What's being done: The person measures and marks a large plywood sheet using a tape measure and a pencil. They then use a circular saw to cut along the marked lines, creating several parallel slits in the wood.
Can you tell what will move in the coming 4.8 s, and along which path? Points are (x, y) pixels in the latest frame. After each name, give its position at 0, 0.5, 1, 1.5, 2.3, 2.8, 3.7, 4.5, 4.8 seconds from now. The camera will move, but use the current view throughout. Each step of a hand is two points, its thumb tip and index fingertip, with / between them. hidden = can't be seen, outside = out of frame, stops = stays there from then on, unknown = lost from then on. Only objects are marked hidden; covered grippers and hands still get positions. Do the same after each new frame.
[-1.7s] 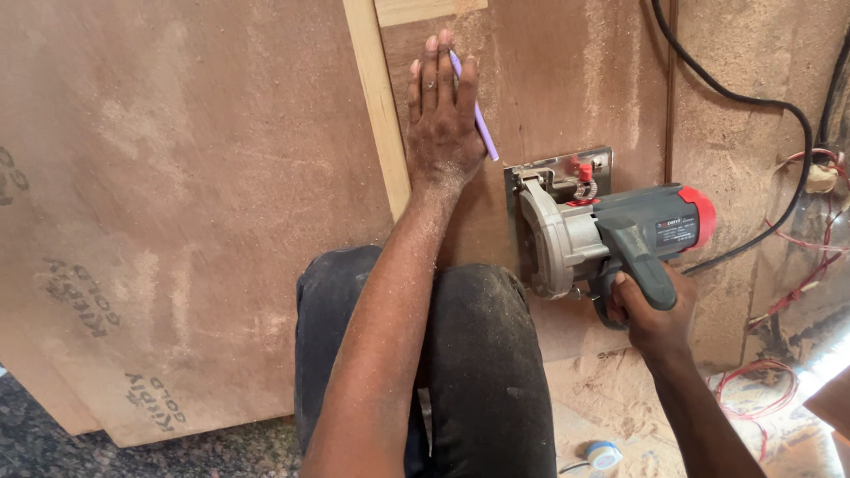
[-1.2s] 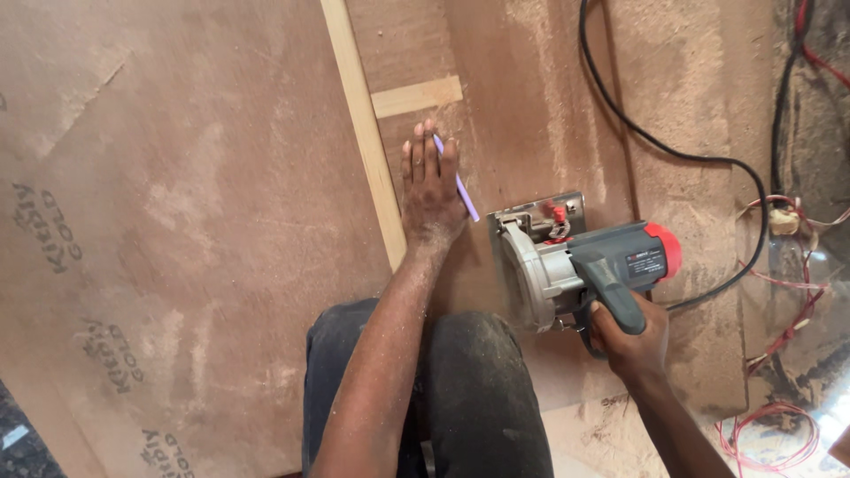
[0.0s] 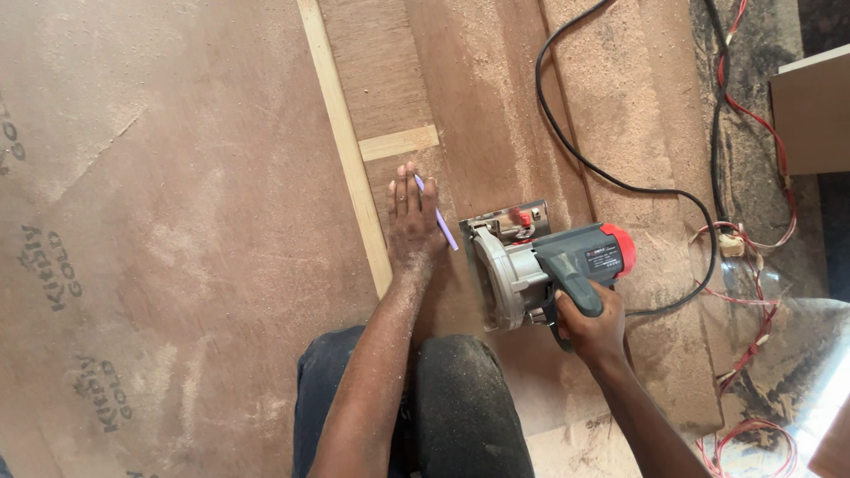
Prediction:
grey and red circular saw: (545, 268) (542, 269) (530, 274) (525, 274) (525, 250) (520, 218) (538, 192) (540, 195) (533, 196)
purple pencil: (436, 212) (434, 214) (423, 221) (415, 222) (422, 221) (425, 217) (449, 202) (450, 204) (441, 206)
left hand: (430, 205)/(428, 177) (430, 207)/(427, 179) (416, 213)/(415, 186) (411, 212)/(410, 187) (422, 212)/(413, 186) (425, 207)/(418, 180) (443, 192)/(439, 165) (440, 201)/(439, 170) (434, 194)/(434, 173)
right hand: (558, 293)/(562, 304) (555, 294)/(559, 302) (543, 303)/(543, 309) (536, 305)/(537, 316) (535, 273)/(537, 285) (529, 236)/(531, 251) (551, 205)/(554, 221) (552, 206)/(555, 225) (544, 210)/(549, 226)

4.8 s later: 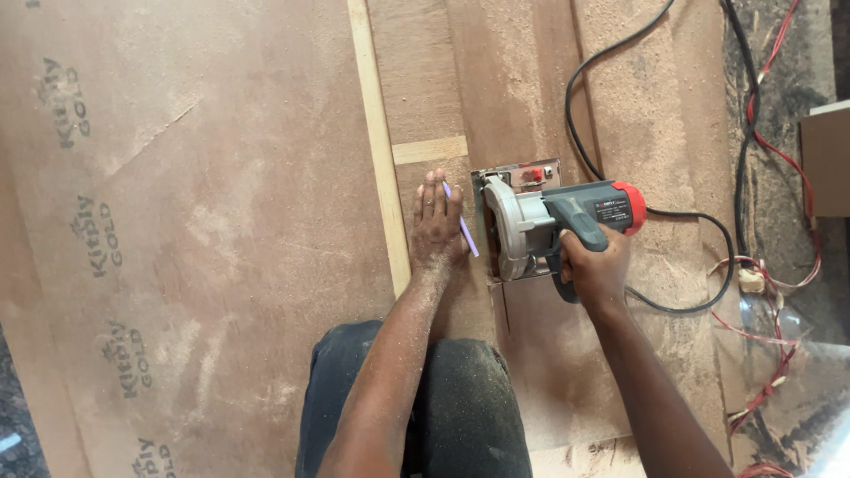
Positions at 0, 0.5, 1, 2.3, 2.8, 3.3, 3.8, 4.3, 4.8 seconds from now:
grey and red circular saw: (552, 216) (549, 217) (561, 216) (630, 274) (684, 291) (677, 293) (695, 295) stops
purple pencil: (460, 219) (454, 221) (464, 219) (459, 219) (434, 222) (429, 224) (423, 219) (193, 343) (218, 392)
left hand: (454, 207)/(455, 187) (446, 216)/(447, 187) (459, 219)/(459, 184) (447, 215)/(452, 181) (415, 209)/(415, 184) (391, 208)/(390, 181) (392, 193)/(391, 171) (181, 321)/(167, 288) (185, 327)/(162, 282)
right hand: (563, 231)/(567, 247) (555, 234)/(559, 250) (574, 231)/(576, 250) (705, 271)/(686, 275) (723, 329)/(714, 324) (684, 385)/(657, 362) (540, 444)/(523, 439) outside outside

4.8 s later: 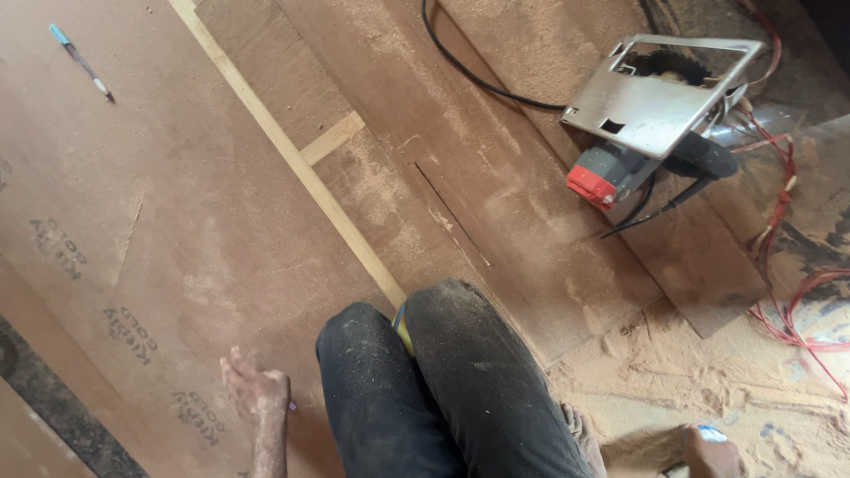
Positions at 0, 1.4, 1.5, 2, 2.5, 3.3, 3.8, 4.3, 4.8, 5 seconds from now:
blue tape measure: (711, 437) (481, 264) (451, 232) (410, 181) (391, 130) (393, 132) (399, 131) (406, 139) (257, 383) (279, 434)
left hand: (264, 373)/(230, 346) (465, 288)/(467, 267) (433, 256)/(435, 241) (404, 186)/(407, 181) (403, 147)/(394, 132) (400, 141)/(405, 125) (399, 130)/(404, 124) (400, 141)/(406, 138) (276, 324)/(283, 332) (277, 365)/(290, 377)
right hand: (686, 414)/(726, 446) (540, 341)/(550, 347) (579, 354)/(582, 360) (567, 365)/(568, 376) (588, 380)/(587, 390) (597, 384)/(598, 397) (602, 383)/(602, 394) (599, 372)/(597, 379) (591, 347)/(585, 350) (599, 335)/(593, 335)

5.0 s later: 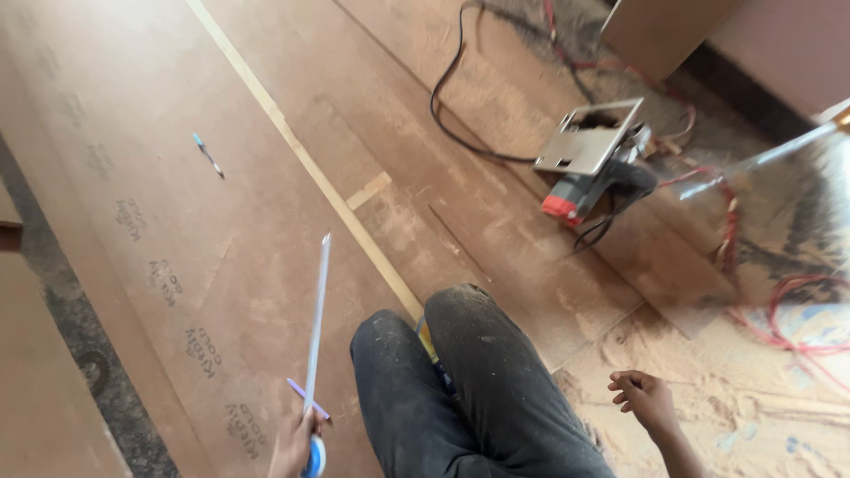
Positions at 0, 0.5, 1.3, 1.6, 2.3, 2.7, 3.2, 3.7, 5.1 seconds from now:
blue tape measure: (312, 458) (315, 475) outside stops
narrow plywood plank: (397, 232) (397, 232) (407, 251) (355, 252) (323, 228) (301, 223) (313, 243) stops
left hand: (313, 402)/(323, 417) (312, 430)/(318, 441) (429, 401)/(435, 393) (381, 413)/(374, 424) (334, 379)/(333, 401) (325, 353)/(337, 370) (334, 357)/(333, 379) (319, 422)/(292, 443) (307, 414)/(301, 417)
right hand: (613, 373)/(610, 376) (608, 337)/(624, 328) (478, 425)/(500, 357) (458, 471)/(459, 405) (554, 368)/(555, 342) (584, 367)/(589, 343) (575, 368)/(580, 342) (572, 361)/(573, 336) (553, 387)/(544, 369)

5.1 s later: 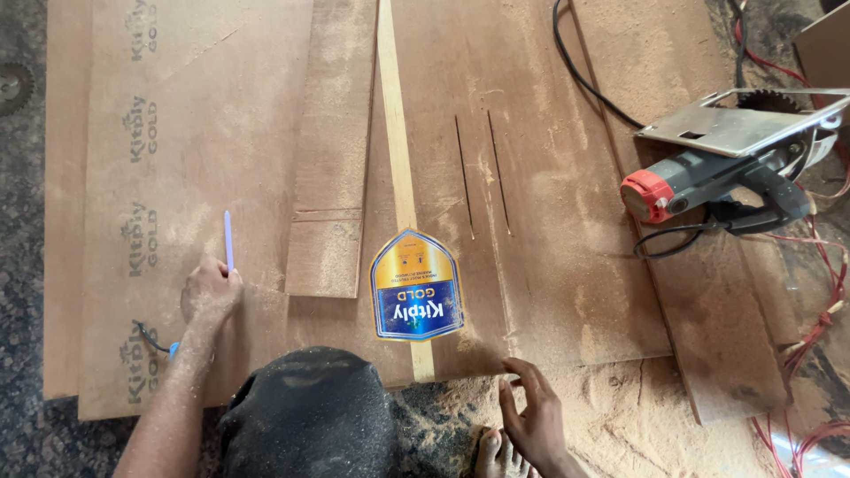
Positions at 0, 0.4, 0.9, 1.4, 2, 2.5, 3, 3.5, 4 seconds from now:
purple pencil: (228, 244) (207, 265) (147, 315) (130, 377) (202, 363) (347, 330) (288, 307) (394, 356) (442, 380)
blue tape measure: (175, 351) (175, 351) (175, 351) (175, 351) (196, 359) (338, 326) (276, 310) (388, 370) (433, 394)
narrow plywood plank: (339, 69) (339, 69) (339, 69) (339, 69) (339, 69) (339, 69) (339, 60) (352, 57) (352, 57)
left hand: (233, 271)/(224, 272) (225, 296)/(223, 293) (165, 335)/(173, 331) (155, 375)/(173, 366) (216, 374)/(189, 342) (347, 341)/(349, 300) (286, 318)/(280, 291) (386, 393)/(381, 373) (427, 421)/(427, 393)
right hand: (504, 384)/(505, 362) (496, 386)/(496, 364) (517, 358)/(516, 344) (542, 332)/(545, 322) (521, 347)/(519, 330) (517, 354)/(517, 335) (522, 376)/(524, 360) (462, 374)/(459, 361) (436, 396)/(436, 395)

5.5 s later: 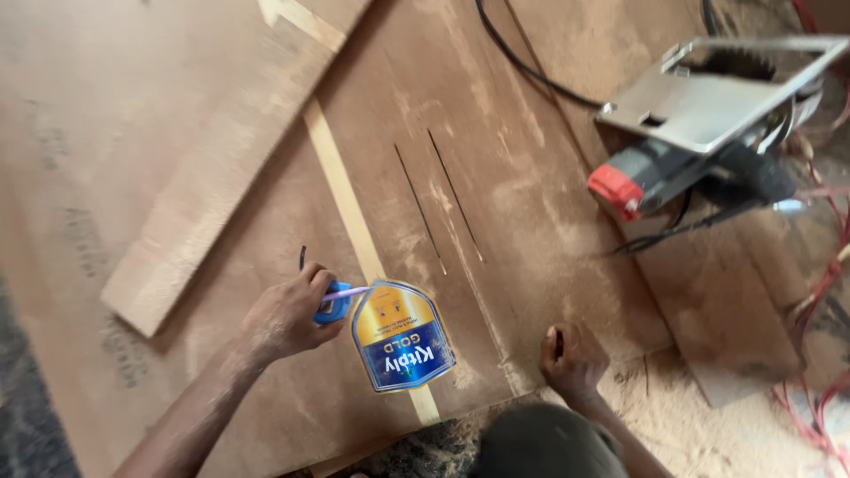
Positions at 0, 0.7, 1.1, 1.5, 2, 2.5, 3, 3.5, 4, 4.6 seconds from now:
purple pencil: (345, 293) (266, 261) (369, 156) (359, 126) (377, 110) (406, 139) (396, 136) (402, 219) (412, 200) (417, 204)
blue tape measure: (332, 303) (246, 269) (355, 157) (364, 134) (373, 124) (401, 139) (393, 137) (389, 232) (396, 186) (405, 180)
left hand: (341, 321)/(329, 286) (250, 295)/(240, 246) (354, 174)/(359, 134) (373, 150)/(365, 105) (383, 140)/(378, 97) (404, 157)/(411, 116) (397, 154)/(402, 113) (387, 252)/(402, 235) (396, 194)/(410, 179) (408, 188)/(411, 183)
right hand: (554, 327)/(556, 332) (538, 328)/(544, 333) (544, 350)/(551, 353) (546, 365)/(554, 366) (554, 352)/(563, 357) (614, 463)/(628, 465) (529, 373)/(541, 366) (406, 247)/(405, 252) (482, 327)/(483, 337) (485, 345)/(493, 362)

